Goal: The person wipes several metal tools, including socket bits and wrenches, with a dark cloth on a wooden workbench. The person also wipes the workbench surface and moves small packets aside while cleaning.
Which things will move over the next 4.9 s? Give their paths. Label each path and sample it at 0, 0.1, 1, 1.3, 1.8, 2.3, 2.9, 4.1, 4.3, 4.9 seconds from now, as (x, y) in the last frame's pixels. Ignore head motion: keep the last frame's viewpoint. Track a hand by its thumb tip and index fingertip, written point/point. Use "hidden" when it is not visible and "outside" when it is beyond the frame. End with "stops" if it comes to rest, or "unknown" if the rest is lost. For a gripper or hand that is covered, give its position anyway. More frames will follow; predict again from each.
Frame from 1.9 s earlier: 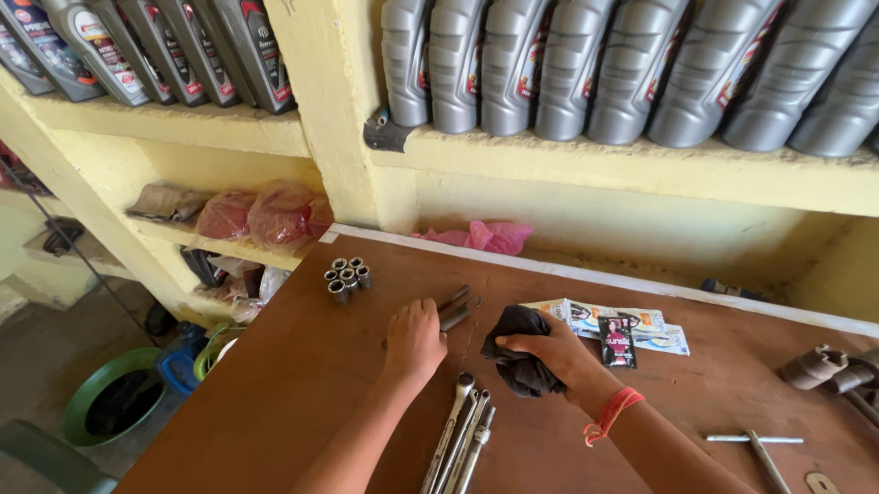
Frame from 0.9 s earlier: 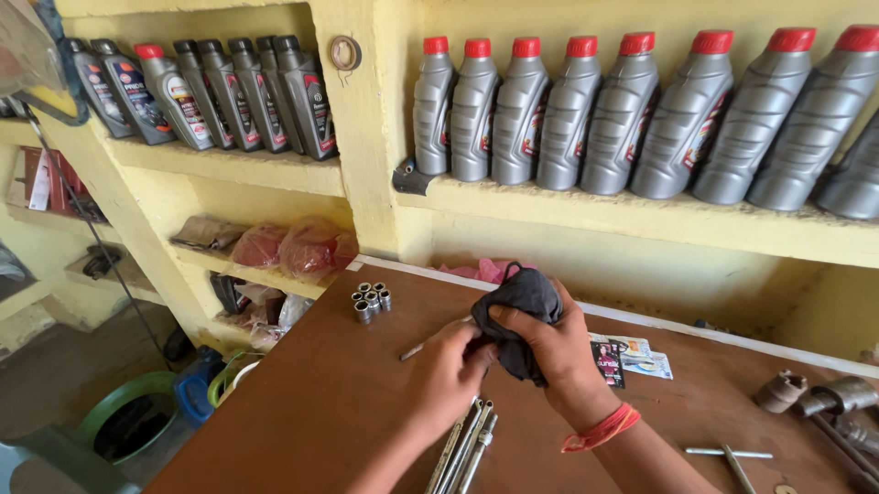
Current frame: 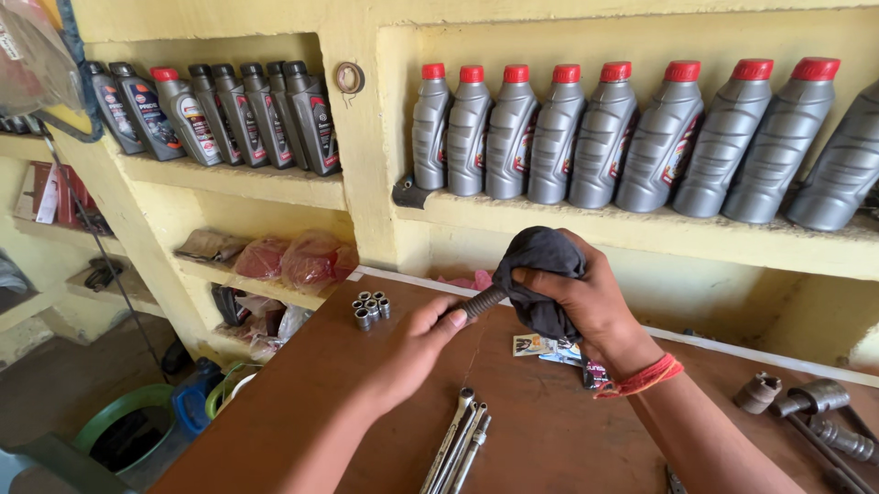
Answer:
dark cloth: (541, 277) (543, 279) (503, 304) (496, 294) (494, 292) (522, 305) (538, 295) (573, 313) (553, 352) (536, 383)
metal coil spring with hooks: (481, 302) (481, 305) hidden hidden (458, 279) (468, 278) (475, 289) (501, 333) (501, 398) (482, 459)
left hand: (462, 318)/(469, 324) (461, 315)/(475, 330) (488, 346)/(482, 351) (465, 269)/(466, 262) (456, 247)/(448, 277) (466, 247)/(471, 267) (468, 260)/(452, 281) (466, 323)/(463, 339) (484, 398)/(477, 425) (482, 488)/outside
right hand: (523, 276)/(523, 253) (524, 279)/(523, 254) (479, 319)/(492, 277) (482, 324)/(490, 270) (484, 321)/(497, 249) (509, 316)/(492, 289) (529, 316)/(522, 264) (562, 309)/(555, 301) (542, 347)/(536, 339) (524, 383)/(538, 362)

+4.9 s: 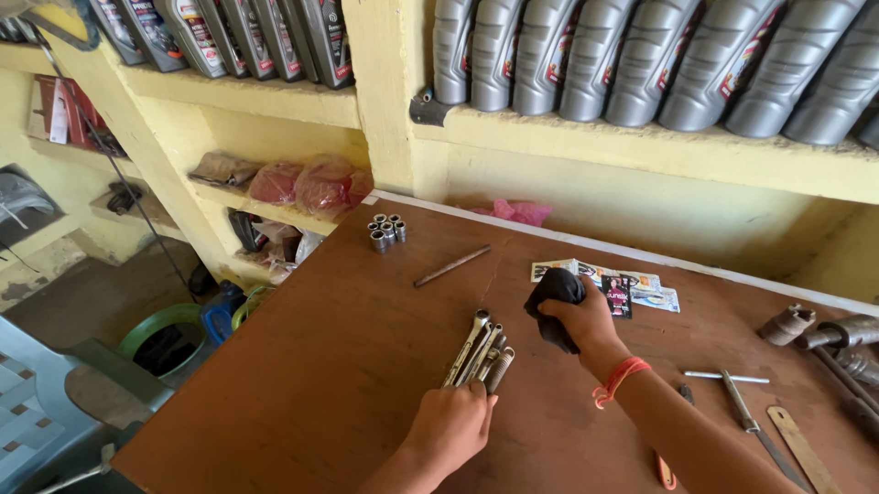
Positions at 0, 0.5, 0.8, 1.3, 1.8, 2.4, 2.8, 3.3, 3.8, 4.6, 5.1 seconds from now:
dark cloth: (555, 306) (542, 322) (535, 320) (524, 284) (526, 284) (493, 237) (534, 183) (556, 204) (520, 225) (536, 253) (523, 293)
thin rusty metal rod: (452, 265) (452, 265) (452, 265) (452, 265) (461, 260) (484, 266) (510, 273) (506, 198) (476, 177) (493, 207) (460, 244)
left hand: (496, 400)/(475, 408) (502, 406)/(479, 409) (508, 399)/(482, 403) (443, 287)/(441, 279) (448, 278)/(450, 271) (470, 278)/(470, 262) (514, 275)/(509, 273) (511, 220)/(513, 214) (504, 188)/(477, 236) (490, 191)/(495, 204) (439, 211)/(449, 220)
right hand: (543, 306)/(558, 286) (528, 323)/(537, 295) (521, 324)/(530, 295) (509, 285)/(518, 261) (513, 280)/(521, 262) (471, 228)/(495, 216) (512, 163)/(519, 165) (562, 159)/(537, 168) (491, 240)/(511, 189) (517, 269)/(524, 214) (503, 289)/(495, 273)

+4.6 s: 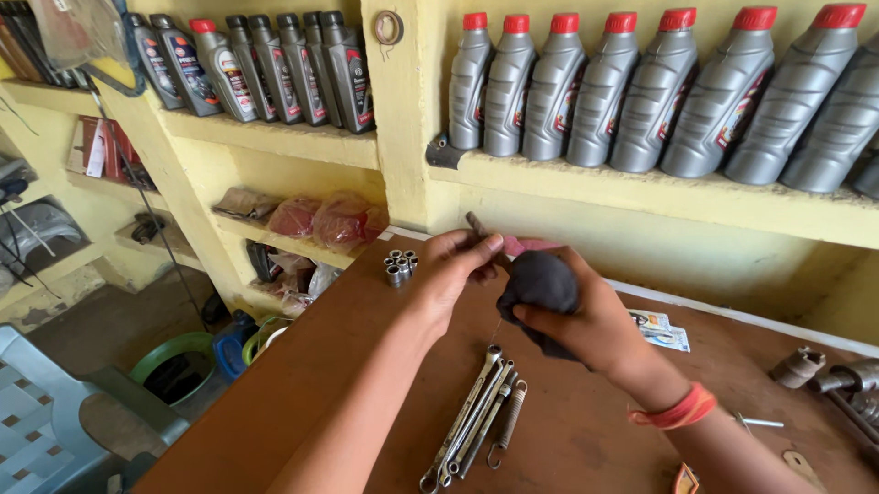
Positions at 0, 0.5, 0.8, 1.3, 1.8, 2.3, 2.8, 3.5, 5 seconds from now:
dark cloth: (540, 298) (528, 335) (566, 351) (550, 378) (553, 382) (553, 382) (550, 403) (535, 393) (532, 399)
thin rusty metal rod: (500, 257) (469, 287) (452, 396) (469, 457) (468, 468) stops
left hand: (497, 238)/(501, 250) (449, 254)/(458, 263) (477, 354)/(460, 363) (499, 416)/(475, 416) (502, 425)/(478, 426) (493, 421)/(477, 423) (482, 397)/(464, 382) (501, 431)/(460, 379) (465, 397)/(460, 387)
right hand: (522, 313)/(529, 261) (509, 331)/(501, 314) (546, 341)/(543, 336) (527, 371)/(529, 354) (530, 373)/(532, 361) (533, 373)/(535, 360) (533, 384)/(537, 377) (519, 376)/(528, 367) (519, 382)/(518, 380)

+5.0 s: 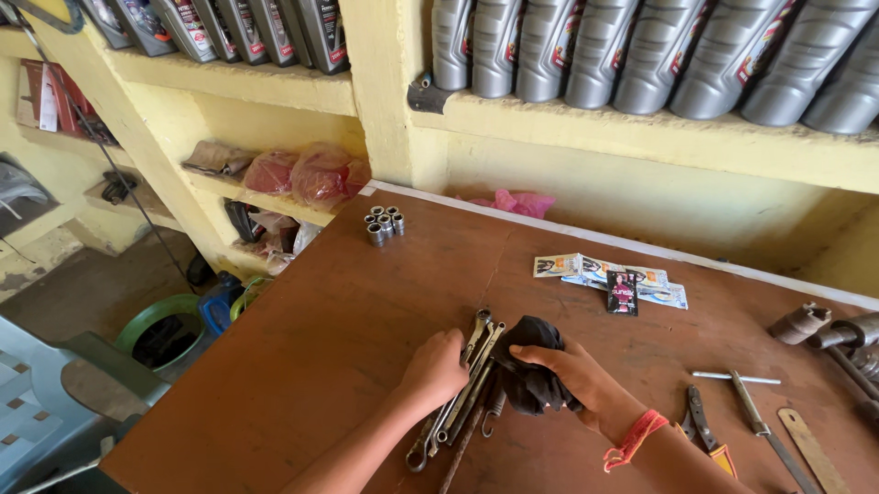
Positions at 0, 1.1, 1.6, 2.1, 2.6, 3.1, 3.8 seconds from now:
dark cloth: (532, 365) (544, 368) (551, 400) (558, 391) (562, 386) (539, 382) (538, 377)
thin rusty metal rod: (466, 436) (459, 470) (463, 459) (469, 447) (475, 434) stops
left hand: (461, 363)/(455, 353) (474, 436)/(462, 416) (476, 415)/(477, 409) (488, 412)/(480, 404) (493, 369)/(490, 362) (488, 364)/(461, 339) (504, 409)/(480, 395)
right hand: (518, 349)/(516, 345) (523, 356)/(533, 338) (546, 416)/(527, 365) (549, 401)/(533, 365) (548, 389)/(536, 358) (528, 369)/(520, 365) (532, 361)/(529, 370)

